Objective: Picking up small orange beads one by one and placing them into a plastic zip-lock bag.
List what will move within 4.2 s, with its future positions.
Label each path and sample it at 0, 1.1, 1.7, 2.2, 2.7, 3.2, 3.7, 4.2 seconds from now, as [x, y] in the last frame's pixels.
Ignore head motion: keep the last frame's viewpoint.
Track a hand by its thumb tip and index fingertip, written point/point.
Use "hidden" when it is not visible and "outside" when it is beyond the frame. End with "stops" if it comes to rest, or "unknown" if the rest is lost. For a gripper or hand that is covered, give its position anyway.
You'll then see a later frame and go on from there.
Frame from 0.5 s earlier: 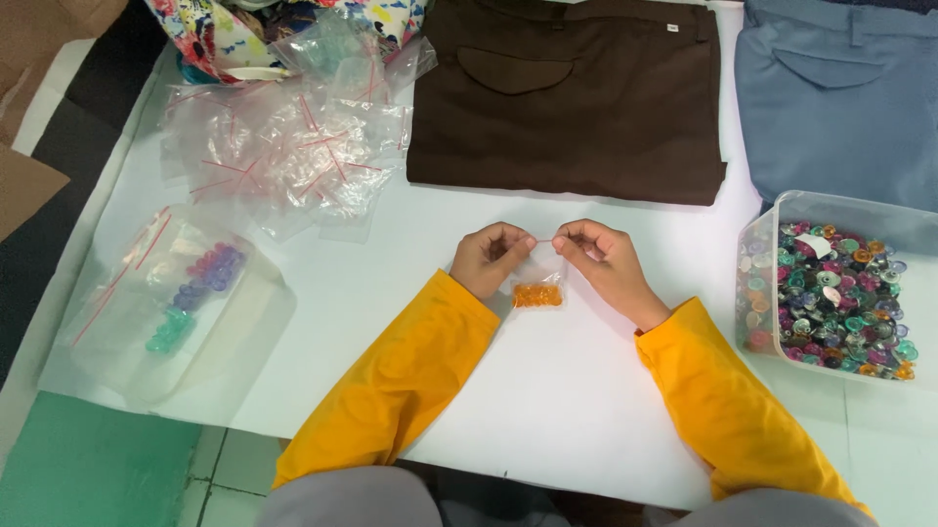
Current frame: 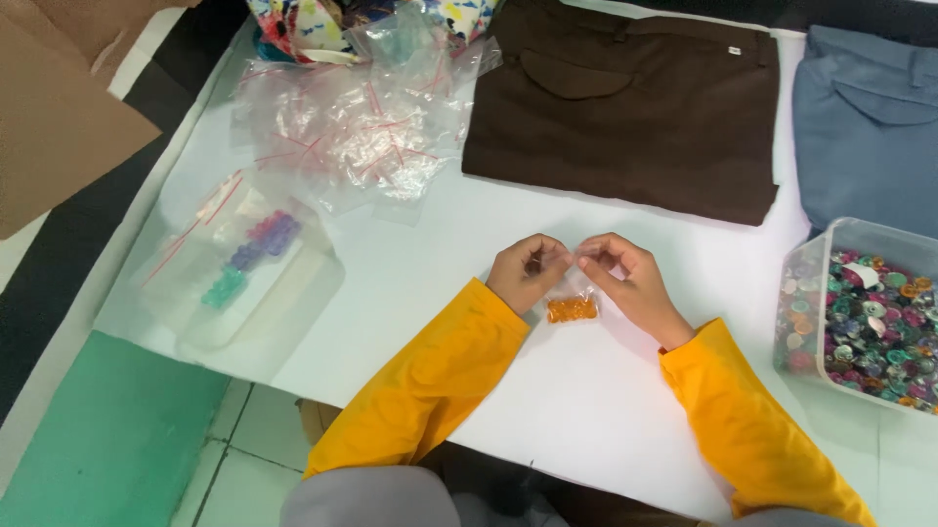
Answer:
small zip-lock bag of orange beads: [572, 291] [148, 284] [193, 276] [162, 296] [169, 297] [185, 296] [191, 274] [171, 285]
left hand: [569, 260]/[566, 258] [131, 287]/[115, 282] [158, 282]/[138, 271] [120, 293]/[115, 275] [143, 301]/[130, 302] [152, 288]/[139, 289] [149, 277]/[147, 275] [151, 270]/[136, 275]
right hand: [577, 262]/[576, 252] [168, 259]/[151, 254] [195, 251]/[185, 239] [176, 274]/[167, 262] [168, 280]/[158, 268] [195, 274]/[196, 265] [210, 251]/[213, 244] [192, 243]/[161, 226]

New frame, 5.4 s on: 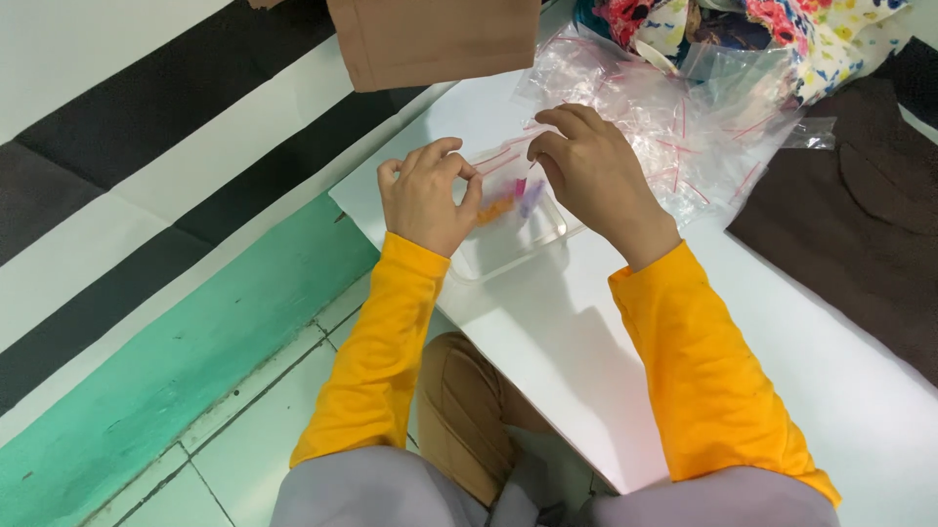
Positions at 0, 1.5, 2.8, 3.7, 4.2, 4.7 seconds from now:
left hand: [476, 180]/[468, 183] [475, 171]/[469, 170] [497, 193]/[491, 123] [473, 171]/[475, 158] stops
right hand: [545, 157]/[542, 156] [532, 171]/[534, 146] [524, 224]/[514, 225] [499, 235]/[485, 230] [496, 243]/[481, 230] [518, 209]/[511, 213]

